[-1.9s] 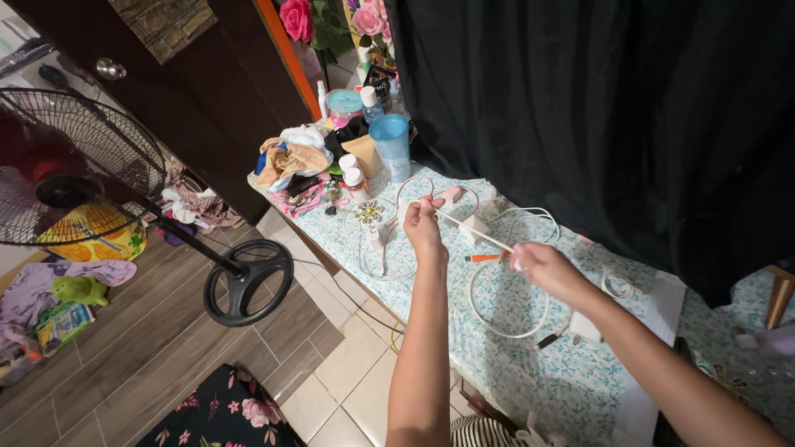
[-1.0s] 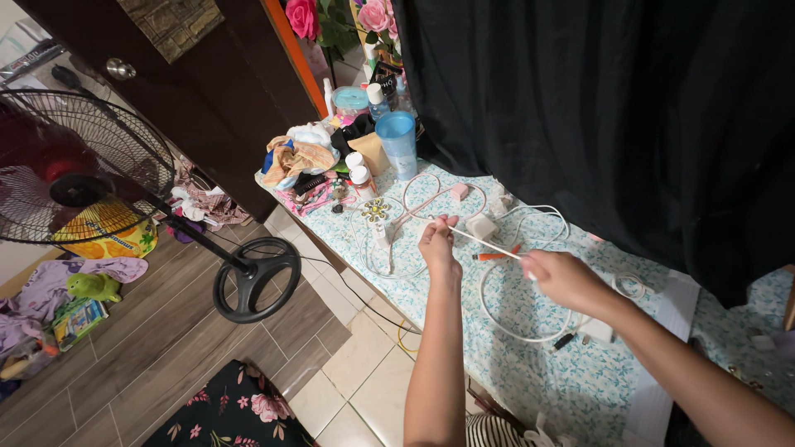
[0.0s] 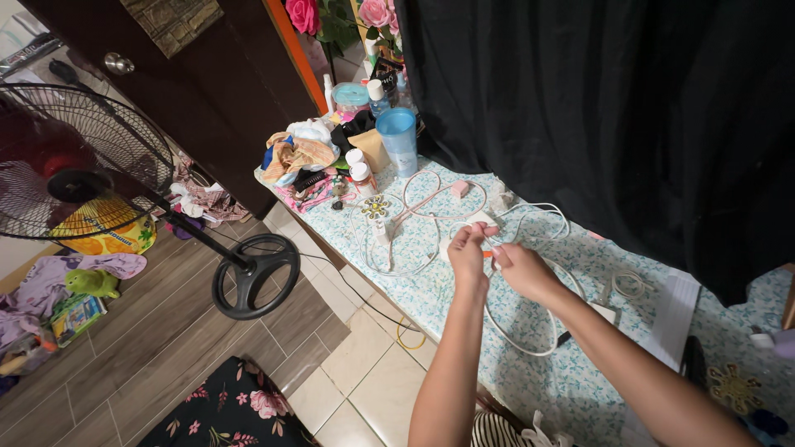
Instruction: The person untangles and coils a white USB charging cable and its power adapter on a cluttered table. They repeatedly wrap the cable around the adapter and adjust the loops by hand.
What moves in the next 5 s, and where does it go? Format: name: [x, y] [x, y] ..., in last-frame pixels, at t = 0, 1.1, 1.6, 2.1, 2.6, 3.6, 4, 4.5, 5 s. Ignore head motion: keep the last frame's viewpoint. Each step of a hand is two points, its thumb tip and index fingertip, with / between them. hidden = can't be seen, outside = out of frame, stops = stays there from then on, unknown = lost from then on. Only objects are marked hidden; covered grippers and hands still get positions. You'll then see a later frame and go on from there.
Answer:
white charging cable with power adapter: [491, 246] [486, 247] [477, 243] [480, 227] [481, 244] [488, 251] [492, 246] [497, 244] [485, 246]
small white wipe: hidden [508, 279] [508, 278] [509, 277] [510, 276] [505, 280] [506, 274] [508, 267] [510, 262]
left hand: [477, 228]/[483, 226] [450, 213]/[457, 214] [450, 214]/[456, 213] [466, 218]/[475, 217] [440, 204]/[447, 203] [459, 218]/[468, 217] [480, 220]/[491, 223] [465, 208]/[476, 209] [456, 205]/[465, 202]
right hand: [497, 248]/[500, 263] [510, 268]/[508, 279] [489, 253]/[491, 268] [486, 227]/[481, 238] [507, 269]/[506, 284] [506, 262]/[495, 283] [497, 244]/[491, 261] [511, 246]/[499, 268] [497, 251]/[492, 271]

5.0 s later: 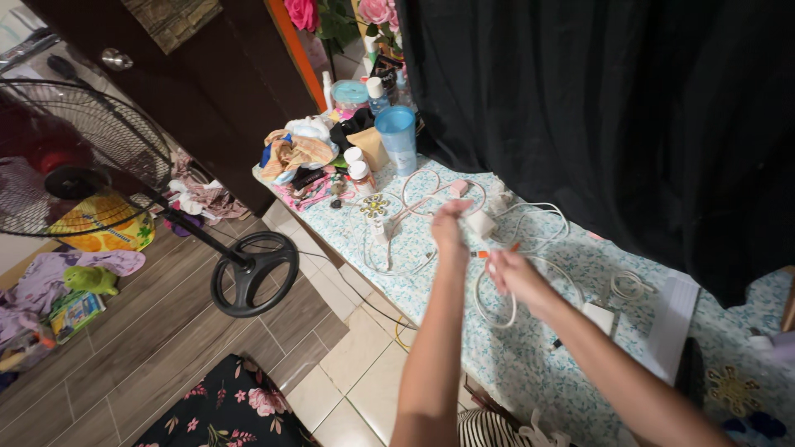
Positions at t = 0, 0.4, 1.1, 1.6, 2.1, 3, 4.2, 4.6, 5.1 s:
white charging cable with power adapter: [482, 246] [503, 217] [475, 224] [486, 247] [496, 236] [493, 245] [474, 241] [486, 238] [475, 232]
left hand: [453, 204]/[462, 202] [456, 208]/[466, 209] [470, 214]/[478, 205] [473, 223]/[484, 219] [484, 216]/[493, 216] [471, 211]/[478, 209] [447, 204]/[454, 200] [472, 220]/[484, 217] [454, 202]/[462, 198]
right hand: [494, 251]/[488, 271] [514, 236]/[499, 251] [481, 217]/[467, 226] [479, 235]/[474, 247] [503, 242]/[502, 261] [501, 243]/[493, 260] [487, 256]/[490, 278] [494, 247]/[489, 265] [485, 240]/[482, 260]

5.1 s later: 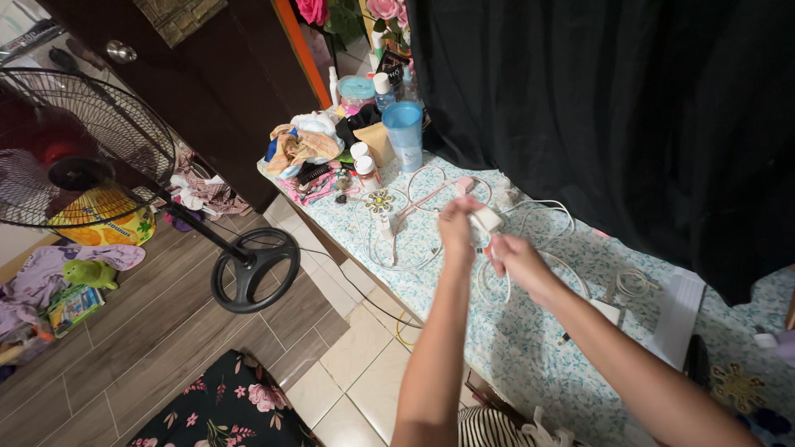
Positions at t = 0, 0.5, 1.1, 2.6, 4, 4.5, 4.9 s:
white charging cable with power adapter: [484, 231] [498, 218] [501, 233] [506, 227] [507, 220] [502, 220] [500, 219]
left hand: [465, 200]/[473, 196] [488, 204]/[498, 208] [469, 212]/[477, 211] [475, 208]/[483, 207] [507, 215]/[515, 215] [492, 206]/[500, 205] [460, 191]/[474, 188]
right hand: [495, 239]/[491, 259] [500, 210]/[491, 230] [507, 222]/[498, 242] [521, 220]/[513, 243] [523, 214]/[511, 227] [514, 226]/[512, 249] [527, 238]/[526, 263]

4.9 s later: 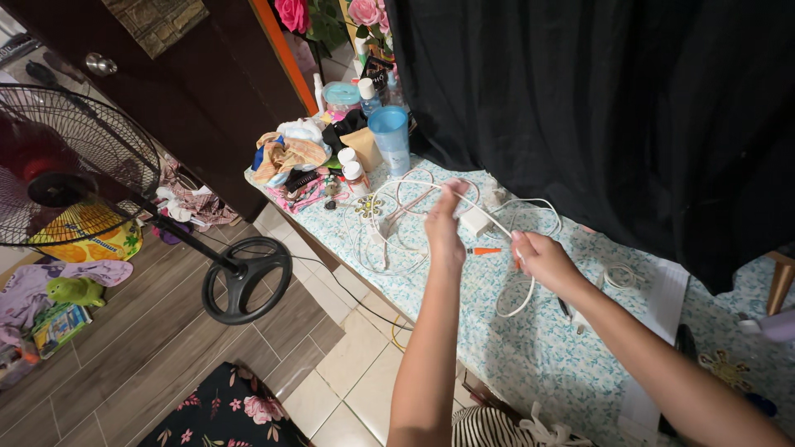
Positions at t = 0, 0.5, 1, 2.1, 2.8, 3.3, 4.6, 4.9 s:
left hand: [446, 190]/[460, 186] [489, 210]/[498, 208] [461, 191]/[468, 189] [488, 204]/[490, 205] [479, 198]/[483, 198] [470, 194]/[474, 193] [442, 182]/[444, 180] [447, 183]/[449, 181]
right hand: [515, 234]/[515, 259] [508, 204]/[493, 218] [492, 225]/[489, 248] [502, 215]/[502, 238] [504, 207]/[498, 230] [497, 221]/[504, 243] [499, 235]/[507, 258] [515, 235]/[510, 262]

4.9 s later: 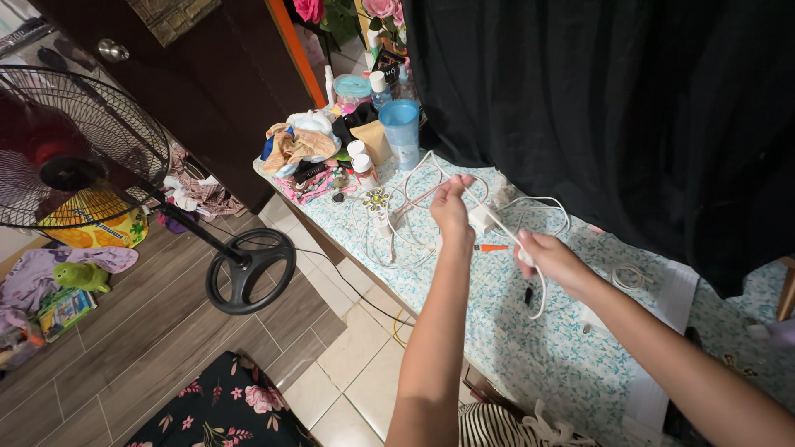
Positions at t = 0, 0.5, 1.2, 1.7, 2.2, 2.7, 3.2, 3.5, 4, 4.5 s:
white charging cable with power adapter: [489, 215] [495, 191] [485, 218] [502, 189] [489, 197] [476, 212] [500, 187] [505, 164] [535, 187] [486, 225]
small white wipe: [524, 256] hidden hidden hidden hidden [517, 250] [539, 191] [533, 177] [620, 216] [588, 193]
left hand: [457, 177]/[459, 176] [496, 190]/[498, 189] [447, 182]/[452, 179] [495, 185]/[498, 187] [474, 163]/[479, 166] [457, 161]/[466, 165] [504, 194]/[506, 194] [533, 215]/[535, 222] [437, 233]/[426, 236] [478, 217]/[482, 222]
right hand: [524, 231]/[519, 258] [505, 187]/[493, 207] [525, 248]/[530, 256] [513, 196]/[499, 215] [505, 221]/[502, 243] [509, 230]/[502, 250] [546, 171]/[534, 185] [516, 174]/[511, 182] [614, 201]/[601, 207] [580, 201]/[577, 170]

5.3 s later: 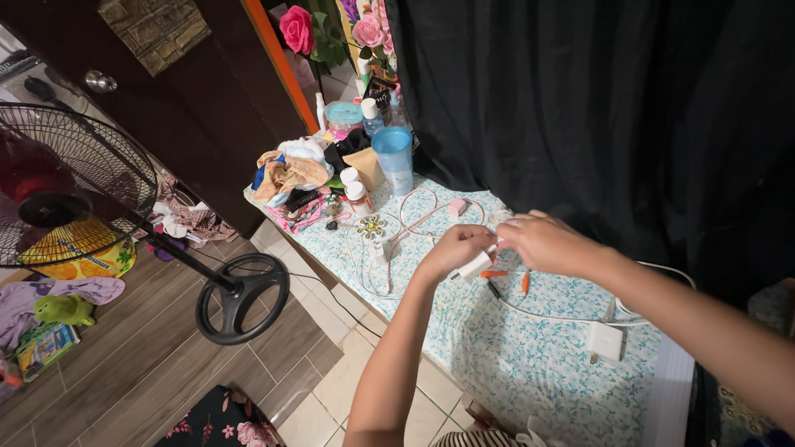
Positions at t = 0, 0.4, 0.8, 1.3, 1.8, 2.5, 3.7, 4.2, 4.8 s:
left hand: [491, 238]/[497, 248] [500, 243]/[506, 252] [507, 242]/[509, 251] [503, 240]/[506, 249] [503, 240]/[509, 248] [513, 251]/[517, 255] [499, 250]/[505, 252] [504, 244]/[508, 249] [504, 252]/[508, 256]
right hand: [509, 245]/[511, 245] [530, 240]/[529, 236] [525, 247]/[522, 247] [534, 246]/[533, 243] [514, 253]/[506, 242] [529, 253]/[534, 256] [555, 240]/[547, 240] [517, 247]/[512, 242] [536, 253]/[527, 244]

